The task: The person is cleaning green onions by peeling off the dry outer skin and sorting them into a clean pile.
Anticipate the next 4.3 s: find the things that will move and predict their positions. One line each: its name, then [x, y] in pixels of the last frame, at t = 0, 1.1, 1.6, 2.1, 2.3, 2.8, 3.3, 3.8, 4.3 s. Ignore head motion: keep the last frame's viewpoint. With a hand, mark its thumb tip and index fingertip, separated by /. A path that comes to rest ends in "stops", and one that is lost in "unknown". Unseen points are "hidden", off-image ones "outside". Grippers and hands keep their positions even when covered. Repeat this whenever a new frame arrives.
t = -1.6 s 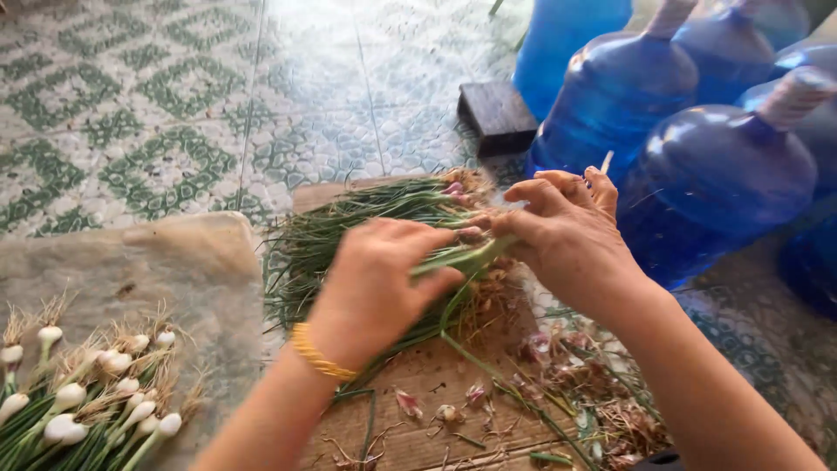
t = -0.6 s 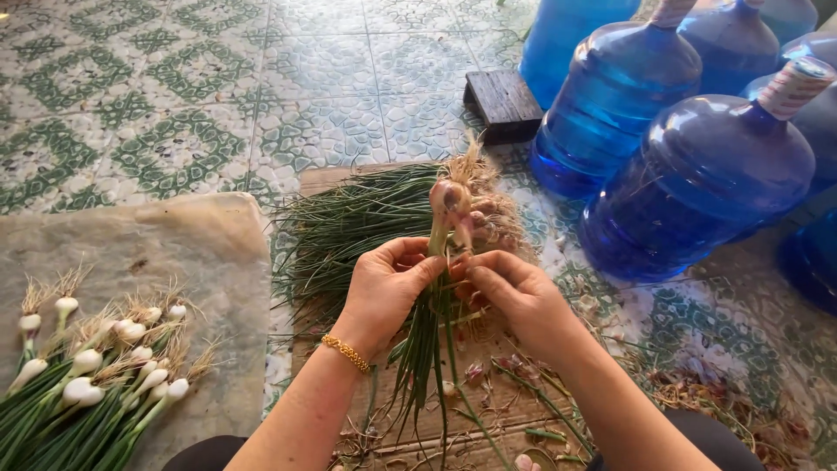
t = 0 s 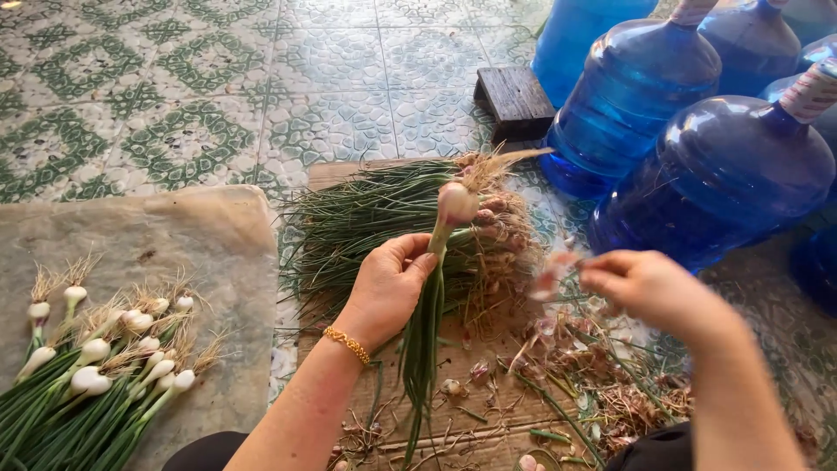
green onion with pink-streaked bulb: [429, 285] [474, 311] [464, 321] [471, 336] [476, 357] [403, 248] [359, 227] [290, 201] [207, 196]
left hand: [432, 262]/[443, 248] [465, 286]/[472, 254] [474, 295]/[480, 256] [477, 315]/[490, 276] [488, 338]/[512, 304] [387, 219]/[394, 174] [336, 194]/[331, 136] [222, 164]/[196, 97] [117, 158]/[64, 77]
right hand: [585, 280]/[581, 280] [476, 256]/[484, 238] [520, 231]/[517, 233] [492, 260]/[491, 240] [514, 253]/[506, 249] [576, 258]/[589, 279] [511, 260]/[513, 221] [417, 351]/[410, 340] [477, 265]/[479, 233]

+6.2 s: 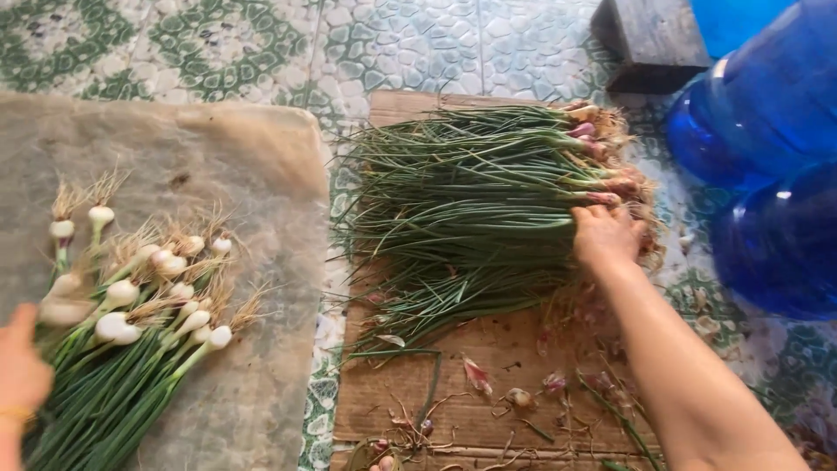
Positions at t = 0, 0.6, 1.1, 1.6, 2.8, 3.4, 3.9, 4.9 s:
green onion with pink-streaked bulb: [20, 360] [138, 380] stops
green onion with large lobed bulb: hidden [525, 306] [553, 382] [500, 366] [579, 396] [587, 410] [580, 404] [604, 416]
left hand: [53, 357]/[48, 308] [542, 334]/[549, 258] [609, 394]/[603, 331] [575, 369]/[579, 318] [631, 421]/[630, 346] [631, 419]/[623, 351] [627, 416]/[620, 352] [626, 394]/[653, 371]
right hand: [583, 227]/[572, 212] [601, 319]/[602, 287] [652, 387]/[666, 349] [726, 350]/[705, 345] [698, 352]/[681, 344] [731, 370]/[745, 346] outside [690, 357]/[653, 337]

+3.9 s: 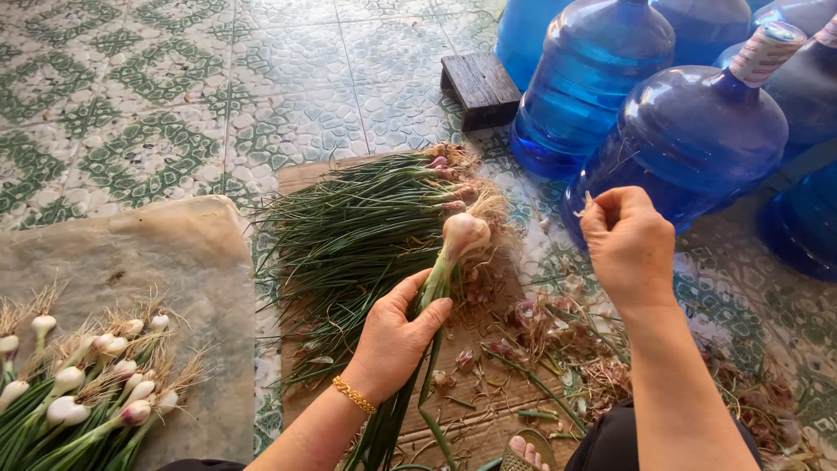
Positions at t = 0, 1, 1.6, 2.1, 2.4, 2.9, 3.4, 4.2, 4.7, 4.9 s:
green onion with large lobed bulb: [421, 314] [432, 317] [436, 313] [432, 318] [441, 326] [435, 332] [345, 259] [197, 261] [158, 247] [168, 242]
left hand: [446, 309]/[444, 274] [436, 290]/[459, 277] [452, 307]/[462, 277] [441, 300]/[456, 287] [446, 309]/[467, 301] [446, 313]/[464, 295] [355, 225]/[351, 201] [170, 181]/[159, 161] [68, 185]/[34, 161] [78, 186]/[52, 165]
right hand: [584, 210]/[584, 213] [474, 258]/[461, 258] [478, 258]/[467, 252] [602, 244]/[594, 241] [482, 269]/[475, 258] [506, 271]/[491, 274] [560, 269]/[573, 292] [282, 365]/[283, 311] [347, 363]/[333, 325] [308, 368]/[311, 325]

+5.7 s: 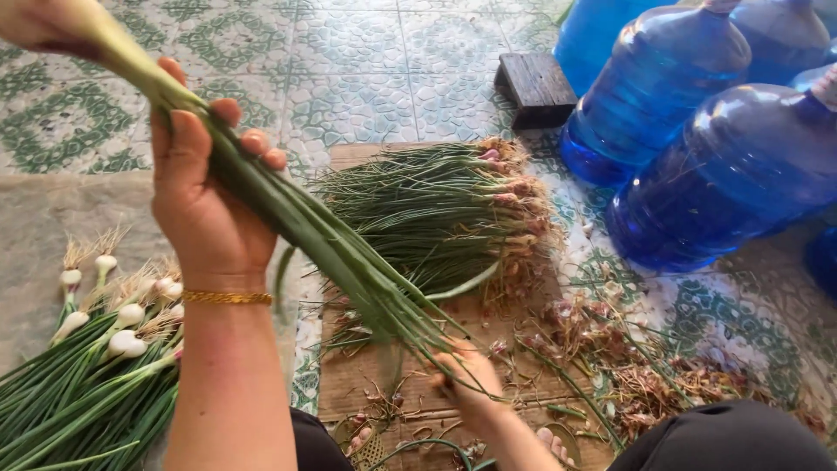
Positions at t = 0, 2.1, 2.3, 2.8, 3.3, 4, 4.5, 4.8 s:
green onion with large lobed bulb: [281, 207] [45, 346] [78, 354] [59, 380] stops
slender green onion with oval bulb: hidden hidden hidden [454, 214] [452, 219] [490, 293] [478, 297] [495, 292]
left hand: [185, 112]/[166, 63] [94, 400]/[71, 356] [175, 367]/[145, 333] [400, 311]/[403, 247] [468, 232]/[470, 197] [493, 271]/[497, 255] [518, 278]/[504, 244] [504, 269]/[509, 254]
right hand: [449, 348]/[442, 344] [541, 307]/[549, 287] [539, 240]/[535, 237] [498, 213]/[504, 208] [562, 231]/[557, 202] [497, 271]/[495, 265] [511, 257]/[508, 252] [548, 231]/[538, 236]

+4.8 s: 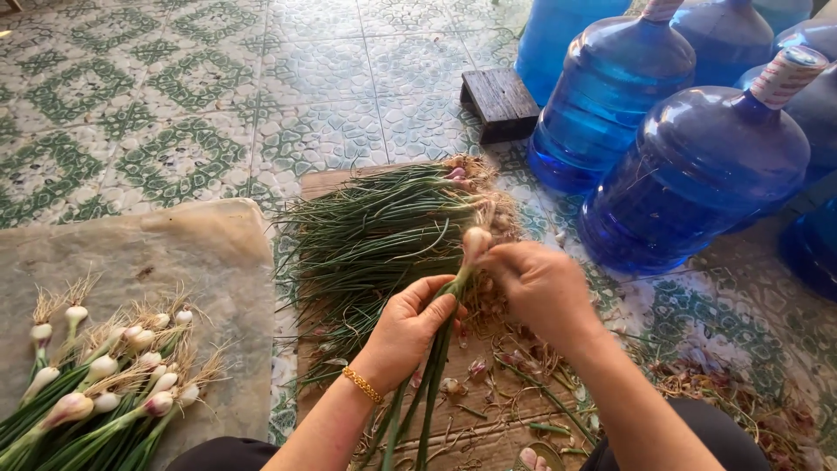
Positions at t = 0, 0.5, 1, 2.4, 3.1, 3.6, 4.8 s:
slender green onion with oval bulb: [443, 321] [443, 320] [453, 334] [430, 330] [446, 345] [435, 327] [291, 235]
left hand: [451, 297]/[457, 280] [446, 300]/[458, 278] [467, 318]/[479, 298] [433, 293]/[446, 266] [463, 323]/[466, 275] [452, 293]/[466, 263] [224, 197]/[207, 177]
right hand: [488, 257]/[481, 262] [588, 300]/[609, 260] [482, 263]/[473, 272] [584, 218]/[589, 234] [482, 272]/[480, 246] [512, 246]/[510, 230] [409, 320]/[404, 317]

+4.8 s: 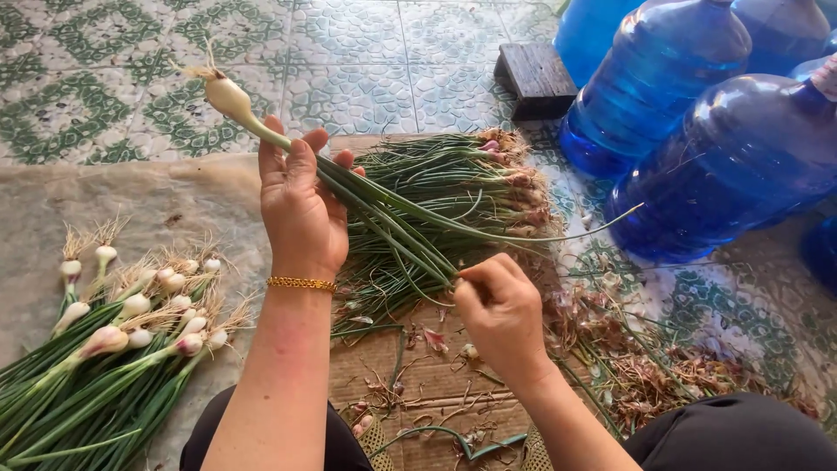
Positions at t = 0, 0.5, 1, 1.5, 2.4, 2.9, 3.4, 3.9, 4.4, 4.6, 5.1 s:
slender green onion with oval bulb: [351, 186] [307, 171] [316, 176] [307, 170] [315, 179] [362, 192] [295, 179] [187, 262] [131, 305] [115, 318] [131, 322]
green onion with narrow pale stem: hidden hidden hidden hidden hidden hidden hidden [458, 232] [458, 232] [460, 233] [493, 242]
left hand: [289, 141]/[269, 120] [254, 137]/[212, 109] [251, 140]/[217, 109] [249, 137]/[215, 108] [274, 147]/[236, 122] [327, 166]/[296, 136] [244, 139]/[211, 116] unknown
right hand: [460, 282]/[456, 279] [605, 310]/[615, 332] [542, 243]/[535, 233] [576, 253]/[568, 253] [497, 285]/[478, 284] [386, 334]/[393, 306] [441, 339]/[428, 350] [498, 310]/[497, 309] [533, 233]/[533, 230] [532, 247]/[534, 248] [594, 269]/[584, 263]

